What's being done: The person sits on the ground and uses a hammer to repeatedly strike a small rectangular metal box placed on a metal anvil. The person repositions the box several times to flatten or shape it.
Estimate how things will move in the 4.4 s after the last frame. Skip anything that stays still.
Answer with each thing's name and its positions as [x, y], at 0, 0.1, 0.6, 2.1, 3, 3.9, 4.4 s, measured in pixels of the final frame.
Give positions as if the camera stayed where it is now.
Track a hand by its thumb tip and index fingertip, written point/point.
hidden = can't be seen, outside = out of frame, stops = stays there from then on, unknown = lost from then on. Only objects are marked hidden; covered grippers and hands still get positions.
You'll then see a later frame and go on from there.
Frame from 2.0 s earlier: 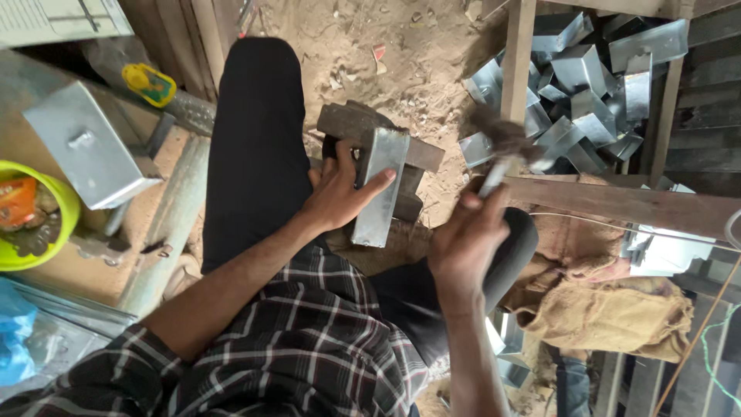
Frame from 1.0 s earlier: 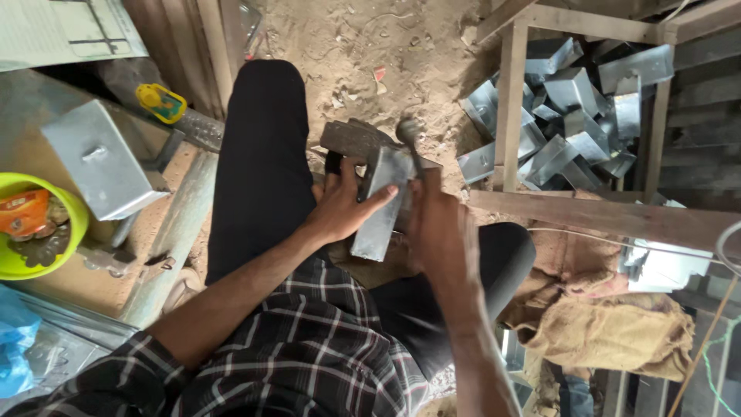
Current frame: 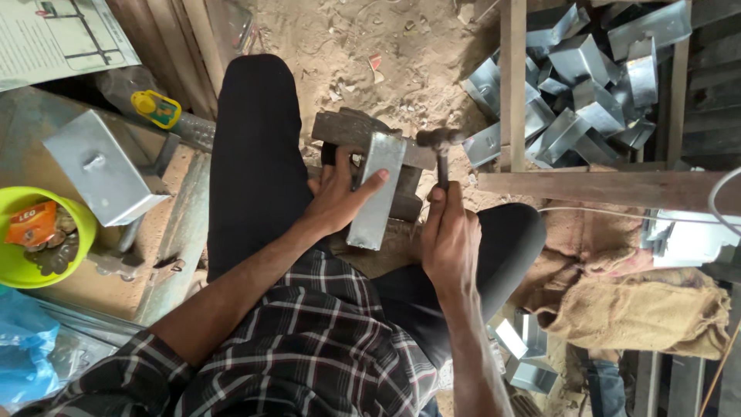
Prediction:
ball-peen hammer: [443, 169] [448, 172] [462, 165] [408, 180] [425, 215] [408, 174] [395, 173]
rectangular sheet-metal box: [376, 191] [372, 189] [373, 174] [361, 144] [359, 141] [357, 145] [349, 145]
left hand: [380, 178]/[353, 150] [377, 174]/[346, 144] [368, 165]/[349, 132] [352, 135]/[335, 95] [353, 139]/[335, 95] [356, 131]/[330, 86] [346, 131]/[322, 88]
right hand: [438, 192]/[439, 198] [441, 195]/[442, 195] [451, 187]/[451, 181] [417, 201]/[419, 203] [429, 220]/[441, 224] [407, 178]/[397, 187] [395, 177]/[385, 190]

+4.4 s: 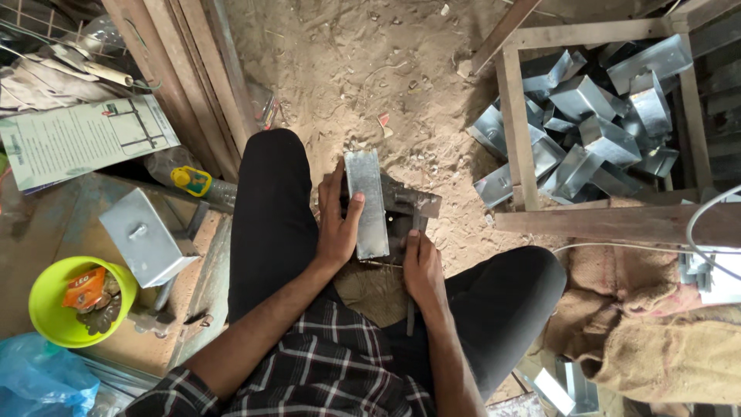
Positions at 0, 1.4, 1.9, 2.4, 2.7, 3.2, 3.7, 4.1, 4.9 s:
ball-peen hammer: [415, 227] [418, 228] [406, 223] [410, 227] [410, 225] [402, 221] [403, 221] [405, 222] [429, 236]
rectangular sheet-metal box: [367, 204] [370, 202] [352, 191] [353, 191] [354, 189] [358, 208] [355, 206] [352, 205] [384, 216]
left hand: [364, 191]/[341, 156] [369, 191]/[351, 158] [349, 187]/[334, 164] [349, 192]/[333, 165] [349, 190]/[333, 163] [374, 189]/[353, 161] unknown
right hand: [414, 231]/[406, 244] [416, 235]/[415, 237] [397, 236]/[406, 232] [404, 233]/[405, 238] [402, 233]/[403, 238] [394, 226]/[392, 232] [398, 224]/[389, 236] [401, 227]/[392, 236] [420, 238]/[428, 217]

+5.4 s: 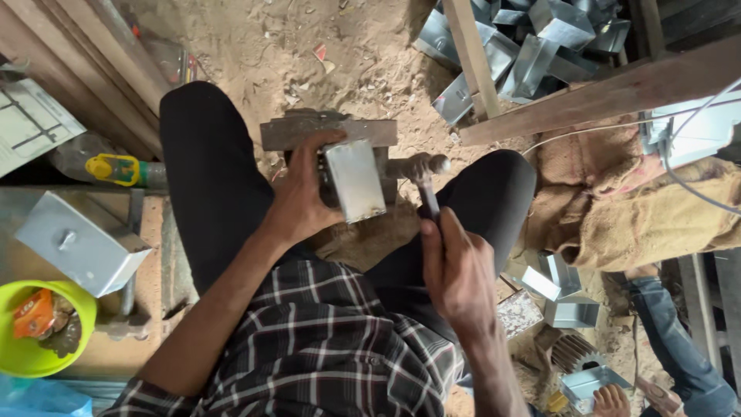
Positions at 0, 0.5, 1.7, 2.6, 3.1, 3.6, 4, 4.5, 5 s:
ball-peen hammer: [428, 199] [415, 226] [409, 203] [441, 228] [423, 207] [456, 168] [441, 146] [462, 165] [414, 174]
rectangular sheet-metal box: [353, 181] [357, 180] [361, 195] [323, 187] [344, 180] [336, 171] stops
left hand: [365, 215]/[333, 133] [364, 212]/[339, 136] [307, 165]/[371, 179] [280, 155]/[355, 161] [358, 176]/[328, 132] [350, 170]/[329, 144] stops
right hand: [433, 222]/[432, 241] [415, 244]/[424, 261] [364, 242]/[397, 242] [444, 243]/[426, 266] [422, 225]/[417, 240] [434, 182]/[431, 186] [433, 177]/[434, 181] [438, 182]/[447, 171] [409, 194]/[415, 196]

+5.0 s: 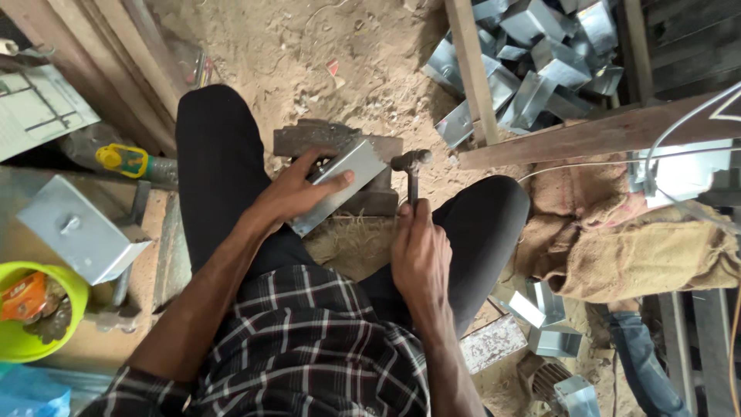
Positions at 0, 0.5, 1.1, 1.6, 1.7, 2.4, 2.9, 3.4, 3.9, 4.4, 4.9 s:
ball-peen hammer: [412, 190] [399, 180] [410, 178] [392, 169] [391, 166] [409, 163] [381, 168] [384, 165] [384, 171] [385, 170] [385, 179]
rectangular sheet-metal box: [338, 185] [336, 172] [333, 171] [332, 172] [332, 172] [333, 173] [334, 174] [331, 174] [328, 176] [325, 171] [322, 170]
left hand: [349, 178]/[331, 155] [331, 158]/[314, 131] [331, 153]/[314, 126] [331, 155]/[319, 129] [331, 155]/[318, 129] [333, 155]/[318, 129] [335, 156]/[322, 131] [333, 156]/[320, 133] [329, 157]/[328, 136] [325, 174]/[316, 157] [317, 194]/[311, 181]
right hand: [406, 209]/[411, 211] [392, 200]/[401, 189] [400, 203]/[415, 190] [383, 185]/[399, 173] [381, 185]/[396, 173] [401, 189]/[411, 178] [373, 187]/[385, 174] [377, 188]/[386, 176] [376, 190]/[392, 178] stops

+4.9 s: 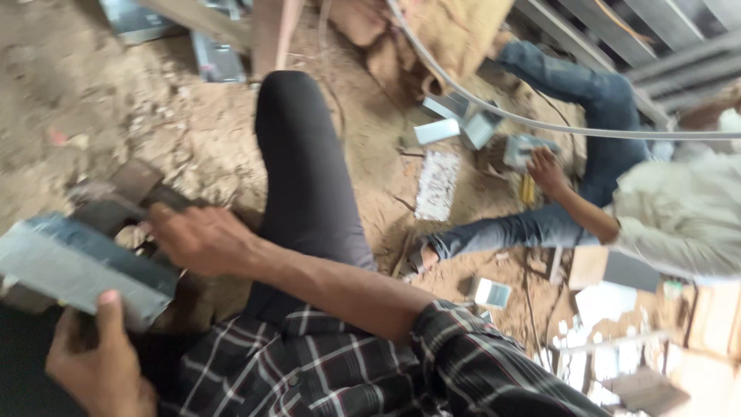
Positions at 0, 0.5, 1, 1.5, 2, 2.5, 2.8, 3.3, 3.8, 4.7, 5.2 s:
ball-peen hammer: [145, 215] [134, 212] [132, 210] [144, 209] [143, 198] [149, 196] [147, 196] [146, 198] [147, 197] [96, 171] [135, 179]
rectangular sheet-metal box: [87, 272] [111, 277] [97, 273] [99, 270] [113, 259] [117, 257] [114, 258] [120, 256] [117, 258] [116, 254] [114, 251]
left hand: [110, 296]/[97, 288] [116, 294]/[82, 289] [79, 296]/[56, 290] [70, 279]/[71, 261] [75, 267]/[70, 253] [77, 266]/[73, 253] [76, 268]/[74, 254] [76, 268]/[73, 255] [74, 269]/[72, 255] [79, 266]/[48, 246] [75, 267]/[46, 250]
right hand: [151, 236]/[153, 211] [141, 236]/[151, 217] [144, 238]/[153, 218] [151, 230]/[146, 191] [162, 223]/[155, 197] [164, 222]/[167, 196] [164, 221]/[166, 197] [162, 224]/[161, 208] [166, 223]/[161, 210] [130, 197]/[83, 158] [157, 206]/[113, 169]

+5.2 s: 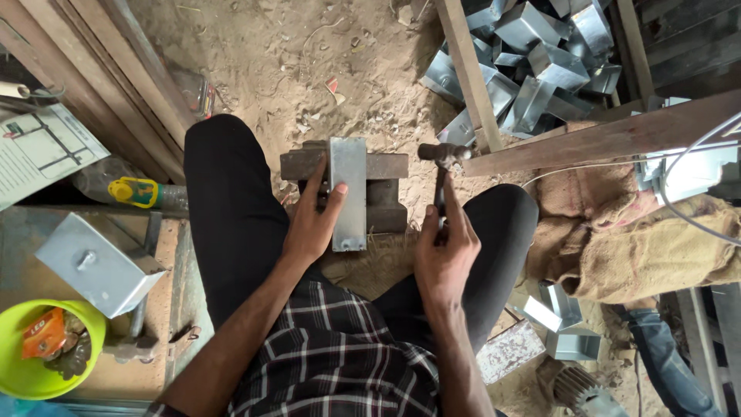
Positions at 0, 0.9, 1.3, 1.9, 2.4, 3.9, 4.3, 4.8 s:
ball-peen hammer: [441, 188] [441, 242] [452, 234] [403, 204] [413, 241] [389, 205] [389, 201] [409, 192]
rectangular sheet-metal box: [347, 193] [348, 193] [340, 192] [322, 188] [333, 185] [520, 70] stops
sheet-metal box with open flaps: [95, 265] [95, 265] [95, 265] [95, 265] [95, 265] [95, 265] [82, 248] [332, 153]
left hand: [342, 188]/[323, 159] [346, 188]/[324, 157] [326, 180]/[337, 175] [287, 173]/[342, 164] [296, 180]/[323, 170] [148, 194]/[58, 175] [138, 231]/[24, 200] [354, 204]/[305, 123]
right hand: [432, 210]/[447, 177] [427, 265]/[435, 235] [445, 255]/[459, 223] [397, 210]/[416, 185] [417, 222]/[387, 205] [379, 239]/[396, 186] [381, 240]/[397, 185] [409, 219]/[415, 168]

